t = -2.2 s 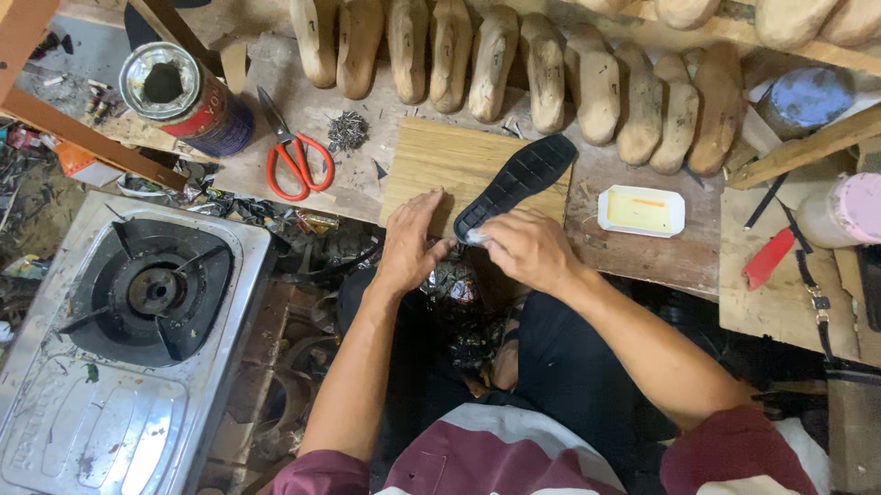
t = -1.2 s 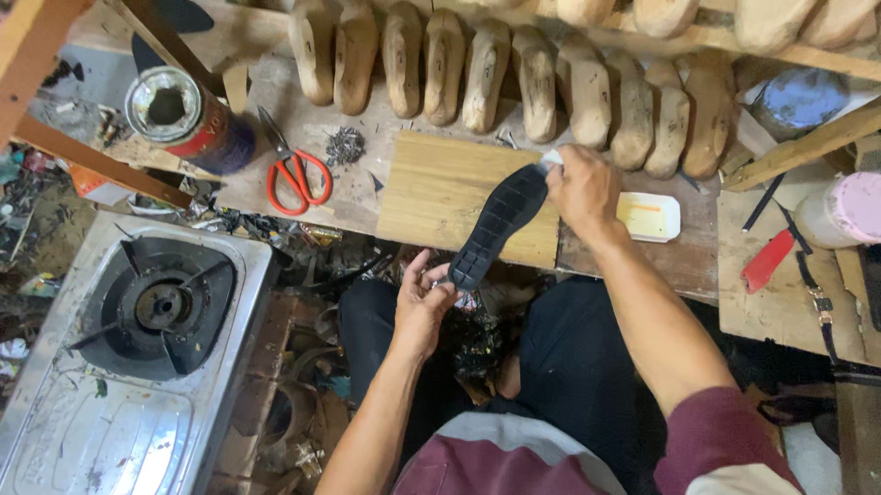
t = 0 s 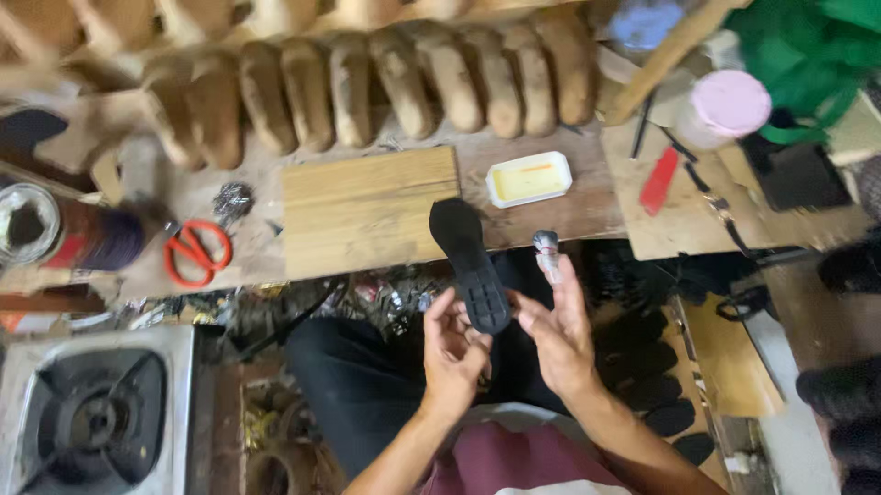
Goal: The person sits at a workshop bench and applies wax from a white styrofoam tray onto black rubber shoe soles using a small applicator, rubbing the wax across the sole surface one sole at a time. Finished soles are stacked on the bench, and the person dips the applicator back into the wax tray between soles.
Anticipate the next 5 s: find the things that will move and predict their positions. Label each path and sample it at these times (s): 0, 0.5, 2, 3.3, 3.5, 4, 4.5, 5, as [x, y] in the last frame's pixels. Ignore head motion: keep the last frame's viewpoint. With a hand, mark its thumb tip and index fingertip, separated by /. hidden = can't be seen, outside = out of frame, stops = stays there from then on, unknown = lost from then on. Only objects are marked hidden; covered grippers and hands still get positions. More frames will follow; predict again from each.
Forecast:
small white wax applicator: [546, 253] [662, 345] [686, 367] [778, 460] [772, 461] [769, 465] [781, 458] [730, 392]
black rubber shoe sole: [469, 264] [611, 331] [730, 377] [730, 377] [730, 377] hidden hidden hidden
stack of black rubber soles: hidden outside outside [860, 376] [840, 376] [797, 370] [765, 385] [648, 381]
left hand: [488, 342]/[452, 294] [540, 357]/[536, 306] [544, 355]/[553, 334] [838, 364]/[784, 354] [799, 360]/[756, 349] [784, 382]/[742, 331] [747, 386]/[735, 370] [619, 409]/[637, 356]
right hand: [529, 319]/[561, 263] [624, 402]/[678, 356] [648, 397]/[688, 375] [728, 473]/[784, 472] [719, 474]/[775, 474] [715, 481]/[775, 478] [726, 475]/[788, 471] [639, 435]/[724, 393]

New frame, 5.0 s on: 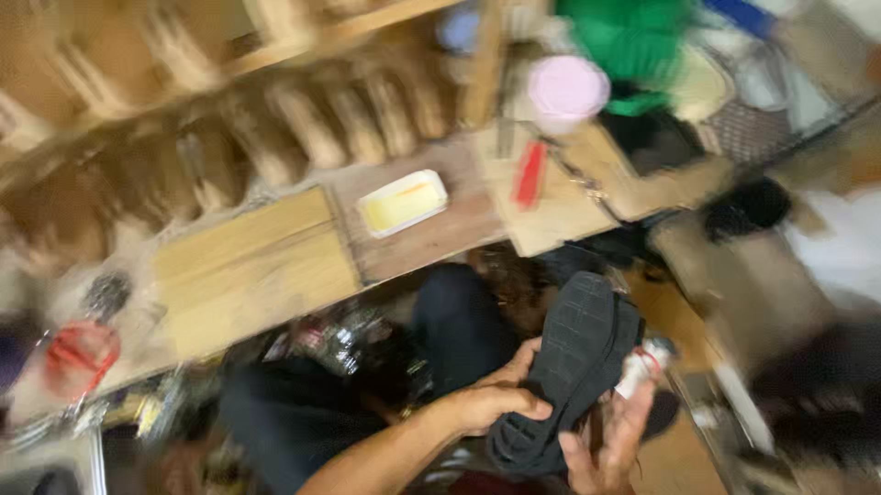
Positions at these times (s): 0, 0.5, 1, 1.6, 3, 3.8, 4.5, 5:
small white wax applicator: [643, 364] [507, 287] [464, 325] [450, 247] [441, 184] [409, 196] [339, 236] [355, 203]
stack of black rubber soles: [567, 371] [187, 285] [164, 282] [131, 298] stops
black rubber shoe sole: hidden hidden hidden [242, 263] [315, 255] [307, 255] [313, 255] [316, 252]
left hand: [540, 408]/[561, 346] [189, 332]/[191, 266] [153, 310]/[128, 283] [244, 323]/[215, 307] [298, 333]/[266, 298] [300, 326]/[262, 289] [301, 326]/[268, 294] [302, 323]/[272, 295]
right hand: [567, 429]/[641, 365] [491, 354]/[516, 294] [474, 337]/[476, 320] [466, 250]/[459, 237] [440, 174]/[439, 153] [430, 211]/[422, 200] [347, 234]/[340, 229] [363, 212]/[357, 198]

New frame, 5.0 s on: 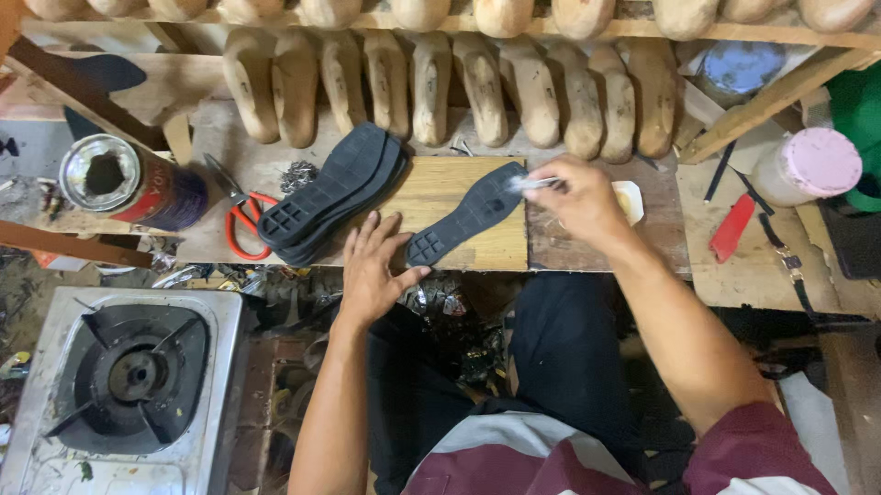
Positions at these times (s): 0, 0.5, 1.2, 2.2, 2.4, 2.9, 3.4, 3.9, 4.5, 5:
small white wax applicator: [526, 184] [599, 200] [601, 202] [567, 191] [487, 210] [504, 169] [482, 197] [507, 213] [492, 202] [460, 223]
black rubber shoe sole: [467, 214] [465, 218] [467, 219] [470, 219] [468, 220] [468, 224] [466, 226] [476, 217] [483, 209] [488, 204]
left hand: [428, 273]/[409, 236] [423, 285]/[407, 245] [427, 290]/[411, 246] [431, 291]/[417, 247] [431, 291]/[418, 244] [439, 289]/[424, 245] [439, 289]/[424, 245] [440, 289]/[424, 245] [438, 274]/[428, 235] [439, 270]/[428, 227]
right hand: [530, 196]/[529, 180] [595, 203]/[603, 192] [599, 204]/[605, 192] [567, 200]/[569, 185] [483, 212]/[485, 205] [495, 163]/[498, 164] [470, 203]/[471, 196] [508, 223]/[504, 212] [492, 210]/[496, 198] [462, 225]/[461, 219]

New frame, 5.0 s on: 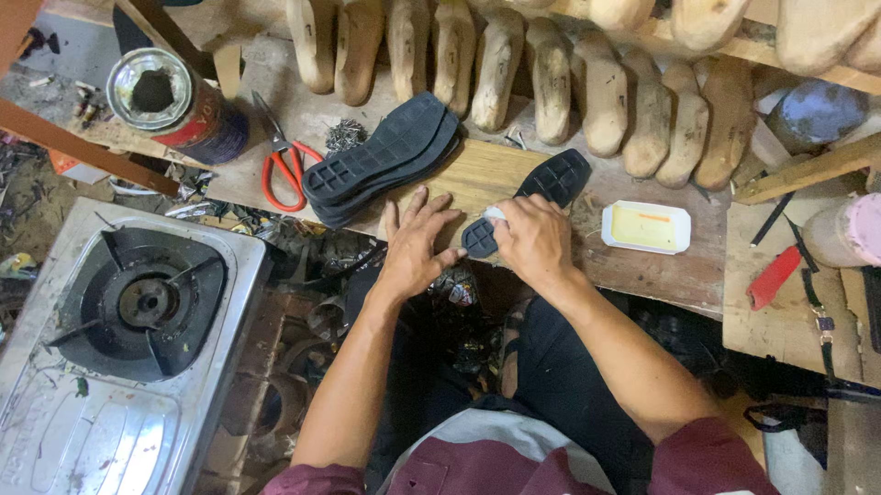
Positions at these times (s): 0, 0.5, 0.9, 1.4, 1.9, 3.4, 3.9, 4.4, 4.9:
small white wax applicator: [494, 214] [473, 247] [489, 242] [563, 200] [531, 183] [656, 379] [654, 455] [629, 438] [606, 422]
black rubber shoe sole: [527, 202] [526, 201] [527, 202] [522, 207] [499, 238] [630, 379] [658, 440] [658, 430] [656, 431]
left hand: [463, 257]/[461, 212] [452, 250]/[460, 201] [455, 250]/[459, 202] [483, 266]/[467, 216] [451, 281]/[446, 255] [541, 422]/[564, 376] [520, 398]/[527, 385] [506, 400]/[514, 389] [512, 393]/[519, 382]
right hand: [496, 217]/[496, 211] [498, 258]/[477, 251] [497, 245]/[494, 237] [557, 204]/[565, 192] [527, 180]/[526, 170] [591, 422]/[671, 399] [629, 445]/[681, 443] [609, 422]/[633, 414] [594, 404]/[616, 396]

